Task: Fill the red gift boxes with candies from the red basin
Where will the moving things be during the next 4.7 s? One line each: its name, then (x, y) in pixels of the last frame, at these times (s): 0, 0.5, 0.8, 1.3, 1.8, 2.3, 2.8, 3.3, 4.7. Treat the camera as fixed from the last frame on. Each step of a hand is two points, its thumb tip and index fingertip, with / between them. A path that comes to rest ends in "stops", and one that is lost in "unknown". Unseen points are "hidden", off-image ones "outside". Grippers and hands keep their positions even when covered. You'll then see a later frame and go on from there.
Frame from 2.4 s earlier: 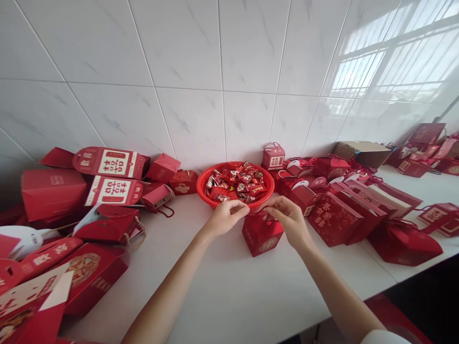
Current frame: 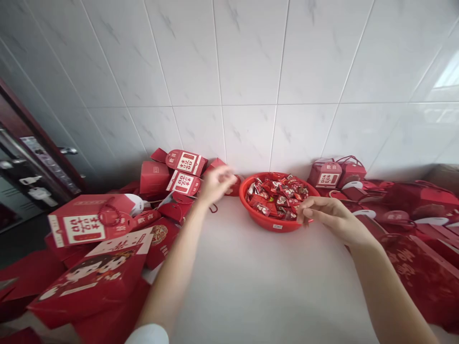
red gift box with white label: (186, 162) (186, 161) (199, 161) (280, 223) (272, 262) (273, 269) (268, 267) (267, 267) (263, 268)
left hand: (233, 178)/(234, 175) (177, 163)/(173, 159) (194, 156)/(193, 153) (268, 233)/(274, 243) (268, 266)/(272, 278) (285, 263)/(271, 264) (259, 268)/(273, 253) (270, 266)/(281, 241) (278, 199)/(275, 198)
right hand: (303, 210)/(300, 215) (306, 267)/(285, 250) (302, 256)/(285, 243) (292, 218)/(286, 197) (279, 244)/(269, 227) (293, 250)/(280, 235) (290, 258)/(274, 237) (297, 206)/(290, 203) (298, 183)/(301, 182)

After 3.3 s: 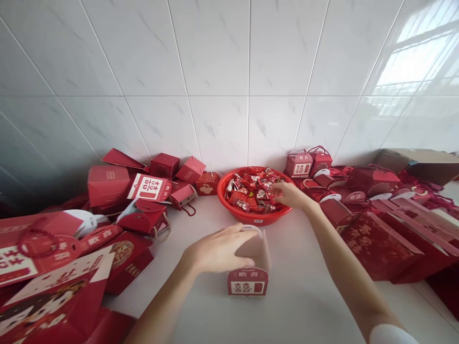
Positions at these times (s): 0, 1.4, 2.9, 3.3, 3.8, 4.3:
red gift box with white label: (249, 267) (245, 268) (245, 268) (245, 268) (241, 260) (237, 251)
handful of red and white wrapped candies: hidden (277, 182) (286, 182) (262, 195) (241, 223) (236, 239)
red wrapped candy: hidden hidden (259, 184) (244, 265) hidden hidden
left hand: (251, 266)/(261, 238) (257, 195)/(255, 194) (270, 194)/(271, 191) (241, 243)/(246, 240) unknown
right hand: (275, 200)/(268, 198) (274, 177)/(278, 176) (287, 178)/(289, 177) (263, 196)/(260, 188) (237, 216)/(233, 212) (224, 213)/(223, 216)

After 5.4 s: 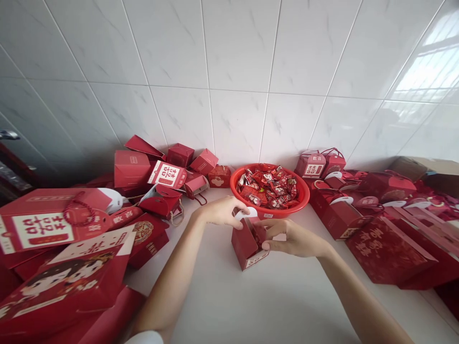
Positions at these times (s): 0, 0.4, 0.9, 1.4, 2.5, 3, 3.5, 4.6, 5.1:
red gift box with white label: (250, 243) (252, 244) (251, 245) (265, 246) (352, 156) (351, 163) stops
red gift box with white label and cord handles: (204, 161) (204, 161) (204, 161) (204, 161) (204, 161) (204, 161) (204, 161) (206, 159) (248, 160)
left hand: (242, 230)/(250, 216) (244, 234)/(249, 222) (254, 246)/(253, 234) (272, 238)/(269, 235) unknown
right hand: (262, 248)/(271, 256) (260, 244)/(264, 240) (256, 242)/(258, 231) (262, 246)/(266, 232) (344, 150)/(352, 149) unknown

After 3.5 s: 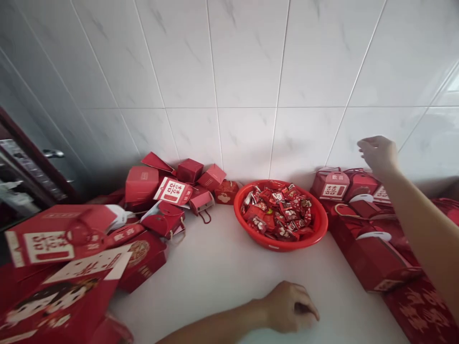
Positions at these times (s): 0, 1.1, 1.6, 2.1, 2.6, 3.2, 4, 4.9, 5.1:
red gift box with white label and cord handles: (212, 177) (213, 175) (249, 183) (262, 247) (249, 279) (248, 300) (254, 286) stops
left hand: (315, 324)/(322, 324) (222, 184)/(212, 166) (221, 168)/(234, 171) (245, 208)/(247, 206) (243, 276)/(254, 254) (246, 287)/(260, 237) (277, 200)/(278, 190) (274, 207)/(278, 191) (277, 200)/(278, 190)
right hand: (359, 143)/(358, 144) (267, 280)/(264, 279) (282, 219)/(285, 203) (287, 223)/(293, 239) (266, 249)/(277, 260) (287, 257)/(286, 258) (281, 215)/(277, 210) (285, 208)/(285, 203) (287, 204)/(287, 203)

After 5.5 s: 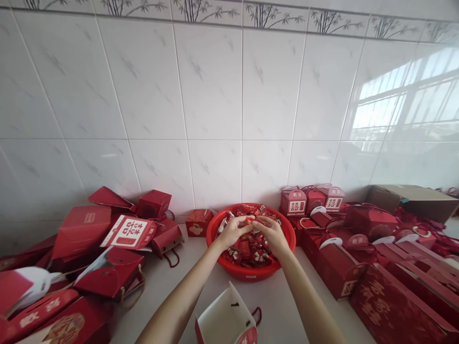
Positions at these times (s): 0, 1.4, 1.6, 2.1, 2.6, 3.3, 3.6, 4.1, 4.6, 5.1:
handful of red candy packets: (250, 221) (274, 225) (273, 224) (270, 224) (269, 224) (260, 224) (262, 228) (263, 221) (268, 219) (279, 217)
left hand: (257, 226)/(259, 221) (248, 250)/(252, 233) (248, 241)/(253, 232) (243, 217)/(243, 212) (251, 229)/(246, 228) (245, 228)/(248, 225) (248, 227)/(254, 222) (249, 211)/(250, 214) (263, 226)/(264, 227) (265, 236)/(262, 236)
right hand: (253, 221)/(253, 219) (273, 216)/(272, 216) (274, 216)/(272, 216) (273, 216)/(270, 217) (268, 219)/(269, 220) (265, 218)/(266, 220) (263, 225)/(263, 220) (272, 214)/(274, 217) (272, 214)/(275, 215) (285, 212)/(288, 217)

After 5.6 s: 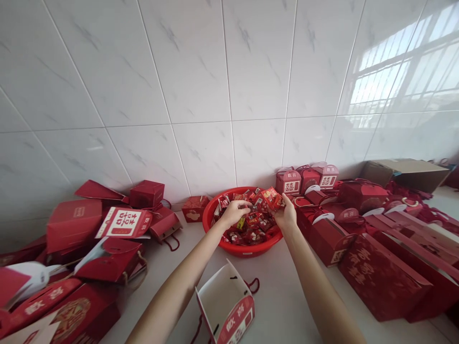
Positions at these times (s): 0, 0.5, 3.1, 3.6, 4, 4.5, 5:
handful of red candy packets: (272, 199) (251, 205) (226, 250) (220, 258) (222, 261) (235, 277) (230, 290)
left hand: (252, 210)/(254, 206) (237, 206)/(238, 199) unknown
right hand: (279, 192)/(279, 197) (254, 194)/(254, 197) (226, 261)/(226, 252) (217, 271)/(215, 267) (222, 272)/(221, 270) (238, 275)/(230, 284) (223, 274)/(224, 270)

